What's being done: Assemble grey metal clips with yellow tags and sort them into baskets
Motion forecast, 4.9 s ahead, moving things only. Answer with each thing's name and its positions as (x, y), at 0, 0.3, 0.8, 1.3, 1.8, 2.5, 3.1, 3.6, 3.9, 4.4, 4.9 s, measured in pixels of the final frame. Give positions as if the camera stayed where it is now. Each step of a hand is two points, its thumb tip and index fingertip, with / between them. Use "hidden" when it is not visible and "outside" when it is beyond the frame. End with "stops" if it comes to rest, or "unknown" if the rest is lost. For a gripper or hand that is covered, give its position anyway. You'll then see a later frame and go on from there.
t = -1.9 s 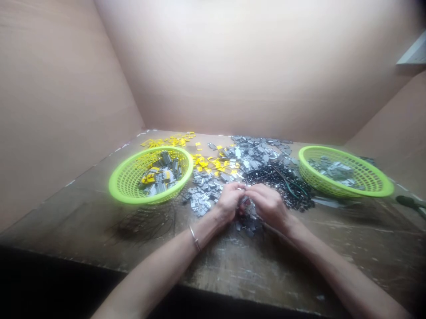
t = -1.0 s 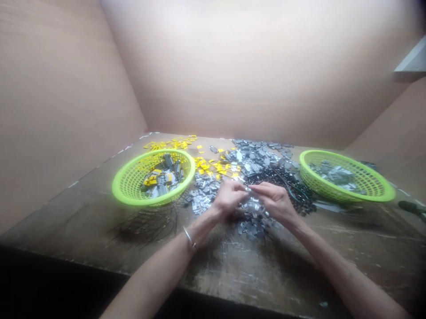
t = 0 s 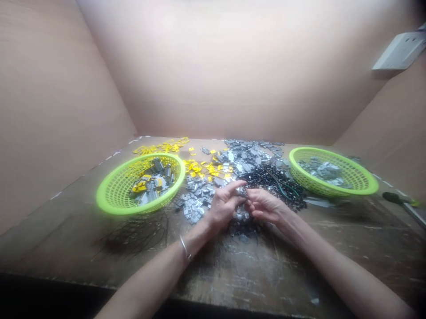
grey metal clip: (242, 192) (235, 186) (230, 191) (233, 193) (236, 194) (240, 194) (240, 192) (240, 193) (240, 193) (234, 194) (231, 199)
left hand: (244, 199)/(248, 189) (236, 193)/(238, 189) (234, 193)/(231, 191) (238, 202)/(237, 193) (244, 195)/(241, 192) (241, 193)/(243, 198) (242, 199)/(243, 191) (245, 202)/(242, 199) (243, 200)/(242, 196) (237, 192)/(234, 195) (232, 188)/(229, 194)
right hand: (243, 197)/(243, 197) (252, 185)/(251, 188) (252, 194)/(253, 197) (255, 188)/(252, 187) (245, 201)/(237, 187) (245, 201)/(243, 200) (249, 194)/(247, 191) (247, 198)/(245, 195) (246, 198)/(245, 196) (241, 200)/(239, 198) (240, 201)/(233, 195)

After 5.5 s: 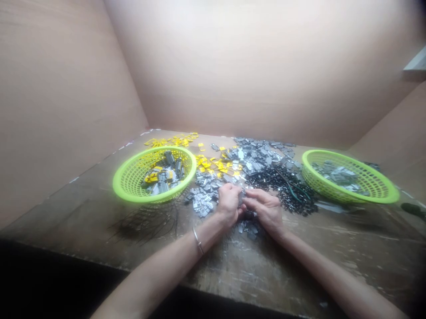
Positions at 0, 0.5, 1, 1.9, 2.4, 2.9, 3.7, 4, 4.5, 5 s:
grey metal clip: (242, 195) (242, 195) (239, 191) (217, 169) (229, 175) (234, 178) (239, 184) (237, 183) (238, 184) (231, 184)
left hand: (244, 188)/(240, 191) (246, 187)/(244, 190) (240, 180)/(240, 183) (223, 168)/(220, 164) (230, 172)/(230, 169) (238, 178)/(236, 172) (238, 178)/(234, 173) (238, 179)/(234, 174) (244, 185)/(243, 180) (238, 186)/(235, 182)
right hand: (247, 199)/(245, 193) (249, 200)/(248, 197) (255, 192)/(251, 186) (244, 179)/(236, 179) (243, 174)/(241, 179) (249, 180)/(246, 177) (244, 183)/(240, 179) (241, 187)/(237, 183) (242, 191)/(238, 184) (245, 199)/(248, 202)

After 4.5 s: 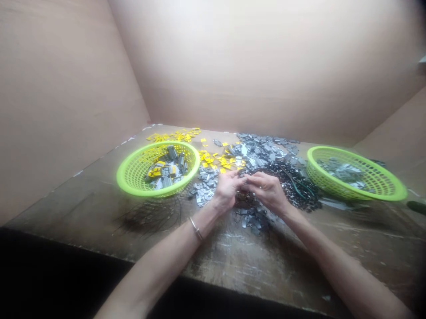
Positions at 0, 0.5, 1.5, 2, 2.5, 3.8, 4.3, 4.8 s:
left hand: (248, 180)/(247, 176) (241, 182)/(239, 178) (247, 193)/(245, 186) (247, 191)/(250, 185) (247, 191)/(251, 186) (246, 188)/(244, 189) (242, 186)/(242, 185) (243, 186)/(243, 181)
right hand: (246, 187)/(242, 179) (248, 195)/(251, 197) (251, 190)/(248, 191) (251, 191)/(247, 190) (258, 190)/(249, 189) (246, 180)/(245, 179) (236, 166)/(237, 169) (249, 189)/(242, 183)

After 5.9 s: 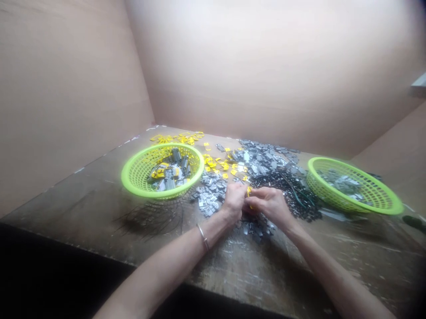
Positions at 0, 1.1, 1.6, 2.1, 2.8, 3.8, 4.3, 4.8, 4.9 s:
grey metal clip: (245, 192) (246, 185) (247, 191) (247, 190) (249, 192) (254, 196) (253, 195) (243, 185) (245, 184)
yellow tag: (249, 191) (251, 186) (252, 188) (253, 190) (254, 193) (257, 199) (255, 198) (248, 185) (249, 182)
slim dark metal tool: (298, 197) (296, 188) (292, 183) (274, 195) (274, 201) (273, 203) (272, 202) (253, 179) (255, 176)
left hand: (253, 189)/(250, 194) (251, 186)/(250, 185) (253, 189)/(252, 181) (252, 190)/(252, 181) (254, 192)/(254, 185) (256, 200)/(259, 191) (257, 198)/(259, 190) (241, 176)/(239, 174) (244, 176)/(240, 173)
right hand: (250, 200)/(248, 202) (292, 193)/(299, 193) (305, 194)/(301, 198) (290, 211)/(286, 214) (293, 217)/(296, 223) (283, 216)/(268, 210) (283, 215)/(269, 211) (250, 193)/(248, 184) (251, 192)/(249, 183)

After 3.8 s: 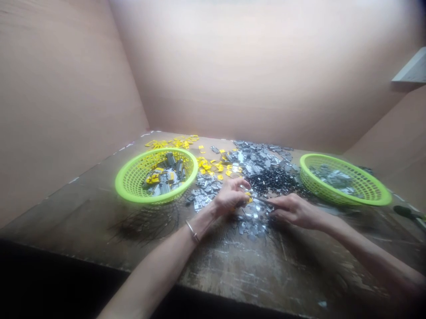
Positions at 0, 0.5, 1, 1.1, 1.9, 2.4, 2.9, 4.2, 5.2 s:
grey metal clip: (247, 196) (246, 195) (236, 186) (238, 184) (248, 192) (249, 195) (252, 192) (251, 194) (199, 155)
yellow tag: (250, 198) (248, 198) (241, 185) (242, 182) (252, 189) (252, 194) (254, 192) hidden hidden
slim dark metal tool: (266, 201) (264, 201) (244, 179) (246, 176) (265, 170) (269, 171) (264, 171) (266, 199) (284, 183)
left hand: (249, 199)/(252, 190) (250, 198)/(251, 190) (234, 177)/(232, 175) (237, 177)/(233, 174) (249, 185)/(252, 192) (249, 189)/(249, 194) (254, 190)/(252, 194) (255, 195)/(251, 196) (209, 154)/(201, 156)
right hand: (275, 214)/(262, 209) (275, 213)/(263, 210) (242, 193)/(241, 184) (244, 192)/(242, 184) (261, 192)/(261, 182) (262, 192)/(262, 184) (260, 193)/(259, 186) (272, 212)/(267, 214) (284, 188)/(279, 187)

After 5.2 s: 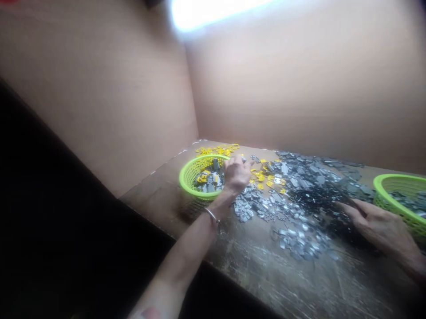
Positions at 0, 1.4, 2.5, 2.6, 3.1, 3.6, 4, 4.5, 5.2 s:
slim dark metal tool: (342, 203) hidden hidden hidden (360, 210) stops
grey metal clip: hidden hidden (303, 196) (304, 196) (306, 204) (277, 190) (279, 193) (284, 194) (290, 201)
left hand: (253, 161)/(244, 162) (238, 230)/(241, 225) (303, 198)/(300, 203) (304, 198)/(301, 204) (307, 201)/(307, 201) (278, 186)/(276, 187) (281, 191)/(280, 193) (288, 192)/(284, 190) (292, 201)/(285, 193)
right hand: (343, 208)/(336, 206) (351, 209)/(361, 215) (309, 191)/(311, 205) (310, 190)/(315, 204) (302, 203)/(303, 207) (310, 184)/(310, 189) (304, 210)/(305, 213) (306, 208)/(309, 213) (299, 209)/(292, 201)

